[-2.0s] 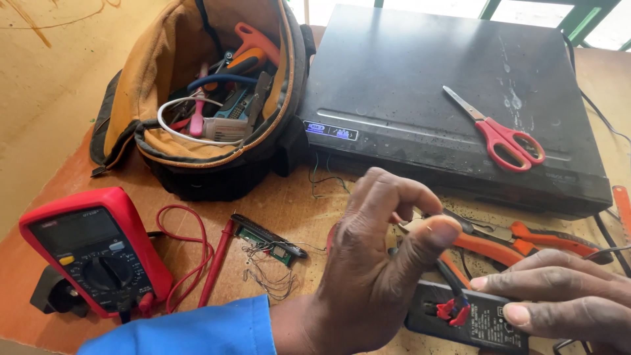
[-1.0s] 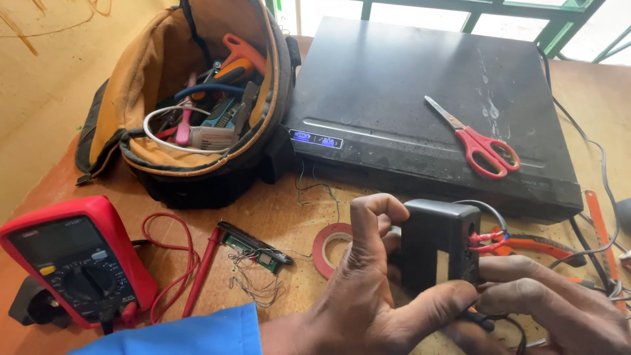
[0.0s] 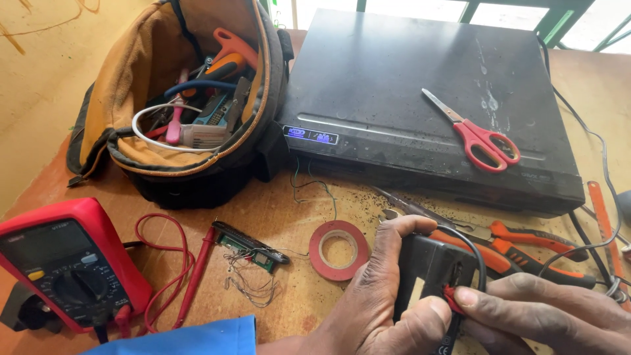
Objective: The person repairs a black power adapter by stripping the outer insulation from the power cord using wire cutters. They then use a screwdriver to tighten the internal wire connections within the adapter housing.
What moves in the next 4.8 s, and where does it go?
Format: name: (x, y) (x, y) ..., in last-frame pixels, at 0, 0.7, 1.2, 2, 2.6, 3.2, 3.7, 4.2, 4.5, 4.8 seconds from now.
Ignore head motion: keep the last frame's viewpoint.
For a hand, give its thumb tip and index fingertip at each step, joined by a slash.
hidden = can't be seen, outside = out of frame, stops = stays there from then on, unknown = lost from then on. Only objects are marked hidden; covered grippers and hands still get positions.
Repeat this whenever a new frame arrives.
black power adapter with cord: (434, 277) (401, 236) (387, 211) (408, 236) (405, 229) (404, 232) (412, 235) (400, 222) (411, 226) (409, 230)
orange and grey diagonal cutters: (468, 251) (468, 251) (461, 260) (574, 227) (516, 254) (493, 269) (484, 278) (475, 264) (498, 256) (485, 269)
left hand: (439, 307)/(436, 228) (437, 262)/(412, 206) (420, 237)/(395, 169) (435, 268)/(420, 201) (435, 258)/(408, 187) (433, 256)/(405, 204) (441, 254)/(408, 204) (436, 247)/(403, 195) (438, 259)/(415, 201) (441, 252)/(410, 200)
right hand: (463, 328)/(451, 292) (550, 231)/(522, 220) (440, 293)/(448, 263) (543, 266)/(556, 235) (519, 285)/(515, 221) (485, 301)/(467, 269) (456, 302)/(466, 279) (479, 297)/(465, 263) (491, 291)/(495, 265) (480, 289)/(479, 261)

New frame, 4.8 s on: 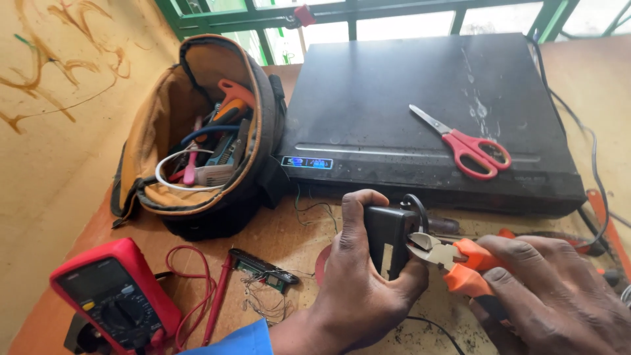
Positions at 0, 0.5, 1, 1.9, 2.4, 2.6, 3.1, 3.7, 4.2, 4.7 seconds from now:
black power adapter with cord: (390, 240) (344, 223) (300, 205) (297, 199) (327, 205) (332, 211) (344, 224) (352, 223) (359, 222) (359, 222)
orange and grey diagonal cutters: (476, 271) (450, 167) (374, 136) (391, 145) stops
small blue-handled wire cutters: (209, 129) (209, 129) (209, 129) hidden hidden (407, 226) (428, 237) (425, 255) (434, 251) (429, 243)
left hand: (422, 258)/(388, 211) (374, 234)/(342, 194) (306, 217)/(305, 181) (312, 208)/(301, 178) (348, 226)/(333, 180) (359, 229)/(337, 184) (365, 252)/(353, 197) (372, 257)/(359, 198) (380, 248)/(366, 208) (378, 246)/(364, 207)
right hand: (473, 292)/(472, 265) (445, 196)/(433, 173) (331, 124)/(339, 115) unknown

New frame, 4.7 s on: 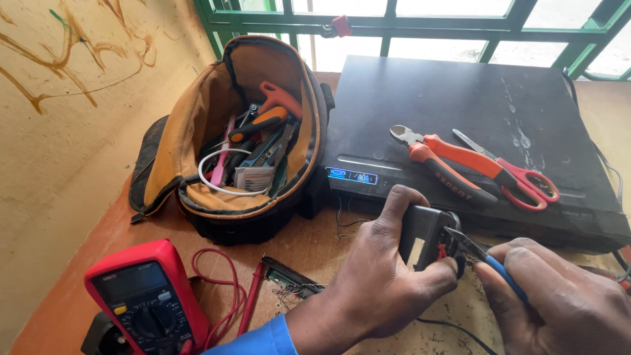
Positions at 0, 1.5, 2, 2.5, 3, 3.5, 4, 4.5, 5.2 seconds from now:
black power adapter with cord: (428, 237) (432, 252) (419, 244) (414, 263) (414, 289) (407, 294) (407, 309) (410, 310) (419, 309)
small blue-handled wire cutters: (492, 263) (495, 277) (491, 270) (490, 279) (497, 302) (495, 305) (500, 300) (516, 324) (514, 320)
left hand: (452, 263)/(432, 222) (452, 288)/(442, 249) (441, 279)/(428, 243) (426, 302)/(428, 268) (421, 327)/(421, 295) (412, 334)/(416, 301) (426, 339)/(430, 313) (427, 347)/(430, 315) (433, 343)/(442, 314)
right hand: (483, 261)/(498, 277) (489, 279)/(462, 299) (480, 274)/(490, 313) (488, 288)/(516, 332) (497, 315)/(488, 315) (491, 306)/(543, 348) (496, 285)/outside (533, 324)/outside (513, 316)/outside

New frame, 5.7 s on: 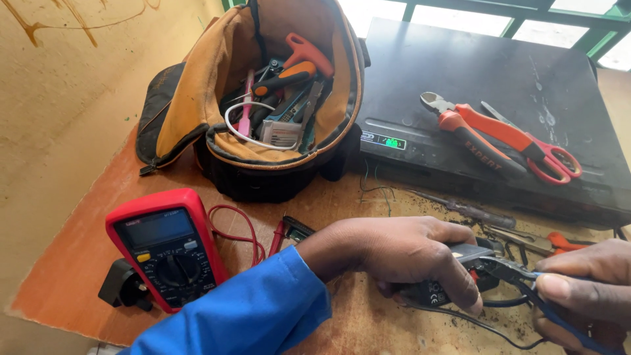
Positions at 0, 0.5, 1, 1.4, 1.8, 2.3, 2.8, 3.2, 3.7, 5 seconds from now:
black power adapter with cord: (455, 275) (451, 293) (448, 294) (453, 291) (450, 293) (444, 305) (432, 291) (432, 260) (437, 238) (453, 235)
small blue-handled wire cutters: (533, 286) (530, 300) (530, 290) (548, 295) (529, 307) (522, 328) (504, 321) (503, 285) (499, 276) (507, 287)
left hand: (477, 303)/(466, 280) (466, 325)/(461, 301) (460, 315)/(452, 301) (464, 316)/(468, 304) (464, 322)/(468, 306) (455, 331)/(451, 320) (440, 323)/(447, 309) (432, 298)/(441, 274) (427, 274)/(452, 237) (454, 277)/(451, 235)
right hand: (533, 277)/(566, 333) (529, 286)/(582, 330) (535, 269)/(592, 289) (526, 290)/(582, 348) (508, 275)/(560, 307) (527, 337)/(581, 353) (519, 323)/outside (495, 283)/(484, 310) (488, 262)/(533, 321) (515, 277)/(508, 323)

